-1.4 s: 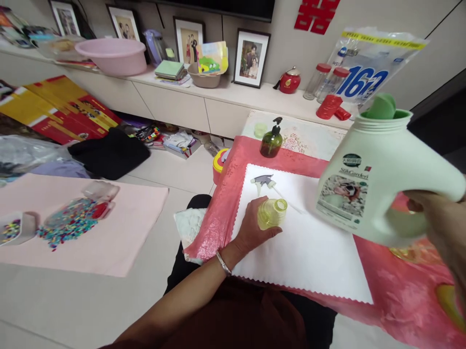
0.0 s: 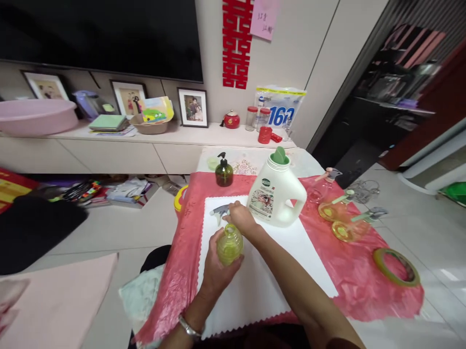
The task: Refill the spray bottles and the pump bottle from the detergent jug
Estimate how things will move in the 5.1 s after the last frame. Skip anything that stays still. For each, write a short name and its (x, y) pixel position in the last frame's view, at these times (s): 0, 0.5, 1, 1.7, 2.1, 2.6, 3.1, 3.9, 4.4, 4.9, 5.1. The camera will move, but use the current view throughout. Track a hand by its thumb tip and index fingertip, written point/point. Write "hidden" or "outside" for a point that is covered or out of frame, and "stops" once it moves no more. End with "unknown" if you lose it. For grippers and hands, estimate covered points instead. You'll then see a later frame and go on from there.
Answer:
gray trigger spray head: (221, 211) (245, 198) (300, 198) (238, 223) (235, 224) (235, 222) (240, 223) (245, 225) (237, 230) (234, 227) (235, 222)
left hand: (239, 254)/(222, 230) (244, 258)/(227, 232) (248, 263)/(229, 232) (249, 261)/(234, 231) (249, 260)/(237, 231) (249, 262)/(232, 230) stops
right hand: (223, 214)/(228, 209) (252, 203)/(252, 198) (290, 205)/(294, 190) (239, 233)/(243, 222) (236, 234)/(239, 225) (238, 238)/(238, 228) (236, 240)/(239, 221) (243, 235)/(240, 227) (233, 244)/(237, 227) (239, 238)/(236, 225) (232, 244)/(235, 223)

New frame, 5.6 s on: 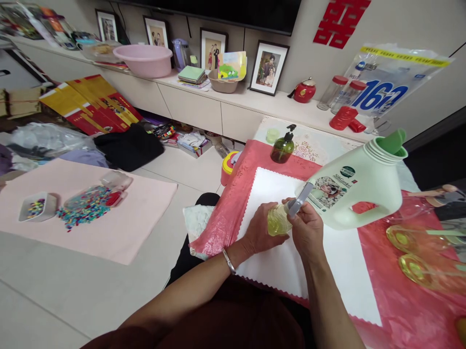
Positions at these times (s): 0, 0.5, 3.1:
clear yellow spray bottle: (278, 221) (277, 222) (453, 318)
gray trigger spray head: (299, 200) (298, 202) outside
left hand: (289, 238)/(278, 206) (287, 236)/(282, 209) (281, 239)/(289, 232)
right hand: (288, 213)/(291, 203) (286, 213)/(284, 203) (429, 300)/outside

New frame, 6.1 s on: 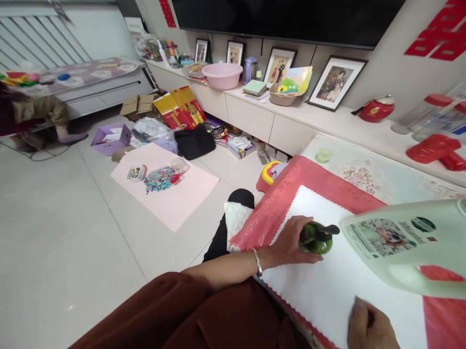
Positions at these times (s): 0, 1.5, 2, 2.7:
black pump head: (327, 232) (340, 236) (345, 236) outside
left hand: (325, 270)/(315, 222) (312, 250)/(309, 222) (311, 252)/(309, 222) (310, 255)/(307, 221)
right hand: (358, 299)/(358, 309) (325, 243)/(326, 226) (323, 243)/(324, 227) outside

